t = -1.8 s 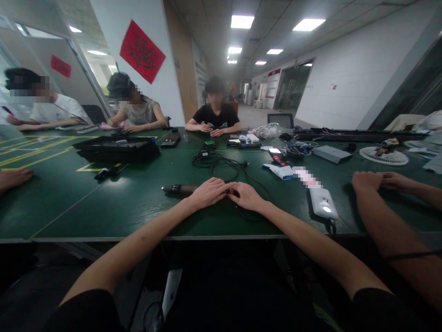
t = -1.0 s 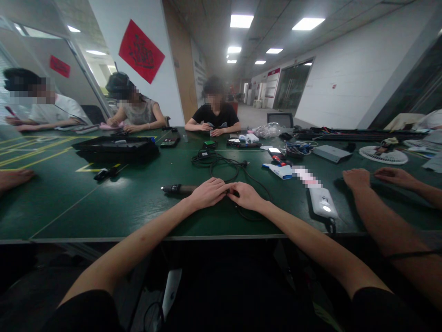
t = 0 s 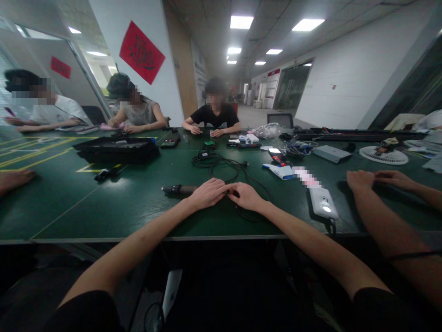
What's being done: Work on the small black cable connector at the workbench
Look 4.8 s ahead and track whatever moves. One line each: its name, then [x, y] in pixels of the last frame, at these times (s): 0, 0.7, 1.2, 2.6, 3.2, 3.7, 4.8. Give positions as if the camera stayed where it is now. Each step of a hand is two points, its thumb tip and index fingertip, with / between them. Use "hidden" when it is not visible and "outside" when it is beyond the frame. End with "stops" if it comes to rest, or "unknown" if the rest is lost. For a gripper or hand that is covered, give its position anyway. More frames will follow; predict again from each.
left hand: [224, 194]/[235, 185] [224, 196]/[236, 185] [224, 196]/[236, 184] [224, 195]/[224, 191] stops

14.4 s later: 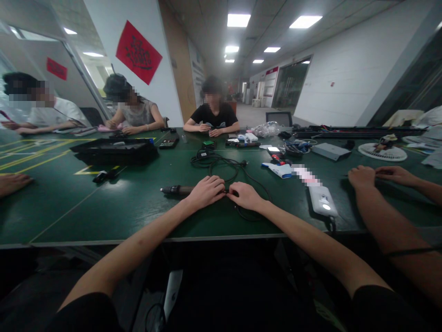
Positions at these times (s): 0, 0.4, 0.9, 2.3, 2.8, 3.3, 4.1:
black electric screwdriver: [191, 192] [191, 191] [191, 192] [164, 191] [112, 205] [112, 206] [143, 198]
black power cable with connector: [227, 171] [227, 170] [227, 170] [223, 173] [213, 171] [213, 171] [219, 169]
left hand: [224, 195]/[224, 191] [224, 195]/[225, 191] [224, 194]/[224, 192] [201, 177]/[201, 177] [145, 172]/[139, 177] [147, 172]/[143, 173] [207, 175]/[205, 174]
right hand: [228, 195]/[232, 196] [228, 195]/[232, 196] [228, 195]/[231, 196] [238, 179]/[237, 180] [238, 179]/[237, 181] stops

